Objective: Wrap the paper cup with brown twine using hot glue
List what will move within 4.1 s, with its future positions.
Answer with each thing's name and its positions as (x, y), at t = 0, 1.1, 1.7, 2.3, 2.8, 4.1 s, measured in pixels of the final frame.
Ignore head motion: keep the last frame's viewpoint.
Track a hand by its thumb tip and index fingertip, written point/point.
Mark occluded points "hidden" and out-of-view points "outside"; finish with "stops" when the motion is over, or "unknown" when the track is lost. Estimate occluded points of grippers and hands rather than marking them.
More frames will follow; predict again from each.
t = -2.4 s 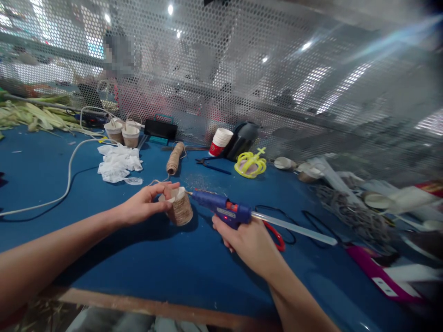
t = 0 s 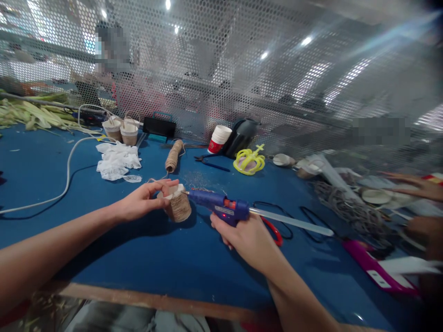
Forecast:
twine-wrapped paper cup: (178, 205) (178, 206) (178, 205) (175, 204) (177, 202) (179, 217)
blue hot glue gun: (223, 205) (217, 214) (224, 204) (233, 184) (215, 177) (213, 178)
brown twine strand: (156, 179) (156, 179) (156, 179) hidden hidden (198, 173)
right hand: (212, 216)/(218, 232) (209, 232)/(202, 232) (213, 214)/(219, 229) (219, 191)/(222, 194) (214, 173)/(214, 175) (196, 190)/(198, 194)

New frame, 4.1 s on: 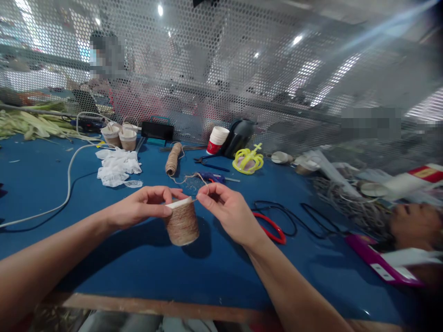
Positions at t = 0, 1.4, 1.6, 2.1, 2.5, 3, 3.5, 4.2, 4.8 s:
twine-wrapped paper cup: (182, 222) (186, 235) (183, 228) (179, 228) stops
brown twine strand: (199, 177) (195, 184) (192, 186) (189, 188) (189, 188) (187, 188) (186, 187) (185, 189) (179, 182)
left hand: (173, 211)/(168, 211) (165, 217)/(167, 211) (176, 228)/(176, 214) (182, 219)/(173, 219) (180, 219)/(174, 218) (178, 219)/(177, 217) (177, 217)/(174, 218) (178, 220)/(176, 219) (177, 224)/(171, 226)
right hand: (197, 194)/(200, 197) (199, 209)/(207, 210) (191, 211)/(198, 214) (188, 210)/(195, 214) (189, 211)/(196, 215) (187, 211)/(193, 217) (187, 211)/(190, 214) (188, 215)/(192, 217) (178, 193)/(179, 193)

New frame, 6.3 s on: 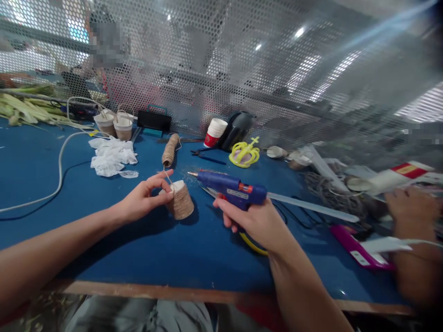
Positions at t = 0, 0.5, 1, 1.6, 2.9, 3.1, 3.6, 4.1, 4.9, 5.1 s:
blue hot glue gun: (233, 189) (220, 205) (220, 206) (221, 205) (222, 205) (227, 200) stops
right hand: (216, 202)/(216, 207) (208, 215)/(215, 222) (209, 215)/(218, 227) (210, 214)/(219, 229) (210, 217)/(226, 234) (214, 212)/(227, 230) stops

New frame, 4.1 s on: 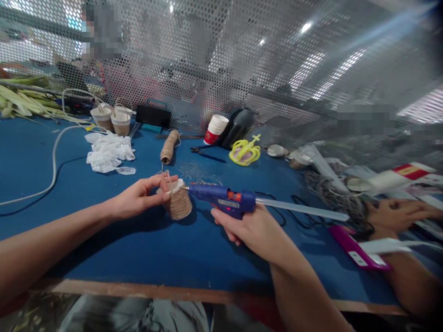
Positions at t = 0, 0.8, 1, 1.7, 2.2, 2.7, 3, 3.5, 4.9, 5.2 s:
blue hot glue gun: (227, 198) (227, 197) (227, 197) (226, 202) (220, 207) (220, 207) (225, 203) (221, 206) (227, 195) (227, 197)
right hand: (213, 210)/(223, 225) (213, 208)/(222, 226) (213, 209)/(223, 226) (212, 213)/(225, 229) (207, 224)/(224, 243) (209, 224)/(217, 242) (211, 216)/(226, 234) (209, 221)/(225, 239) (214, 206)/(225, 225) (214, 208)/(227, 228)

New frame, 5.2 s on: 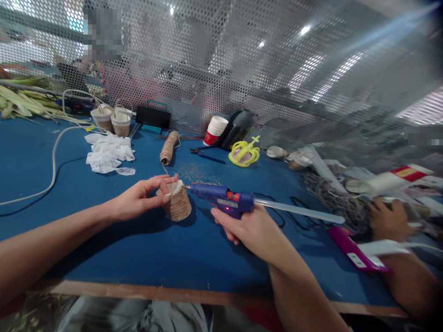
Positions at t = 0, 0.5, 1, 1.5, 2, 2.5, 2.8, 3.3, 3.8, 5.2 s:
twine-wrapped paper cup: (179, 203) (179, 204) (178, 202) (178, 203) (178, 203) (178, 202) (178, 203) (178, 202) (177, 199) (167, 220)
blue hot glue gun: (226, 198) (220, 205) (225, 197) (223, 202) (225, 202) (223, 195) (223, 203) (224, 196) (227, 181) hidden
brown twine strand: (169, 176) (169, 176) (168, 176) (168, 176) (168, 176) (168, 175) (168, 175) (168, 175) (168, 173) (178, 172)
left hand: (171, 196)/(165, 202) (172, 196)/(166, 200) (170, 196)/(165, 201) (171, 196)/(165, 201) (171, 196)/(165, 201) (172, 196)/(166, 200) (172, 196)/(165, 200) (172, 196)/(165, 200) (171, 193)/(163, 197) (165, 207)/(157, 209)
right hand: (213, 209)/(226, 229) (209, 218)/(222, 234) (211, 207)/(222, 223) (210, 214)/(221, 228) (211, 213)/(221, 228) (211, 206)/(223, 223) (209, 216)/(222, 231) (211, 208)/(221, 224) (213, 191)/(215, 195) (178, 183)/(184, 195)

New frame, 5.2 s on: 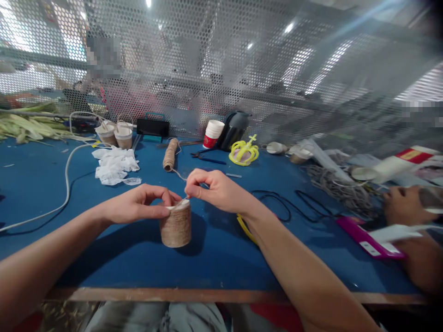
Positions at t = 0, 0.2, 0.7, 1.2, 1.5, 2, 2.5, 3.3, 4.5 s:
brown twine strand: (182, 179) (185, 181) (188, 186) (189, 188) (188, 188) (185, 188) (187, 188) (181, 188) (181, 188)
left hand: (173, 212)/(166, 215) (172, 209)/(166, 211) (172, 211)/(166, 213) (170, 213)/(167, 216) (168, 214)/(166, 217) (162, 213)/(162, 215) (167, 210)/(168, 211) (183, 222)/(175, 222) (183, 217)/(178, 217)
right hand: (183, 188)/(189, 199) (191, 197)/(199, 202) (195, 204)/(201, 210) (194, 205)/(200, 212) (195, 206)/(201, 212) (197, 205)/(203, 212) (200, 206)/(211, 210) (190, 213)/(195, 218) (188, 214)/(192, 220)

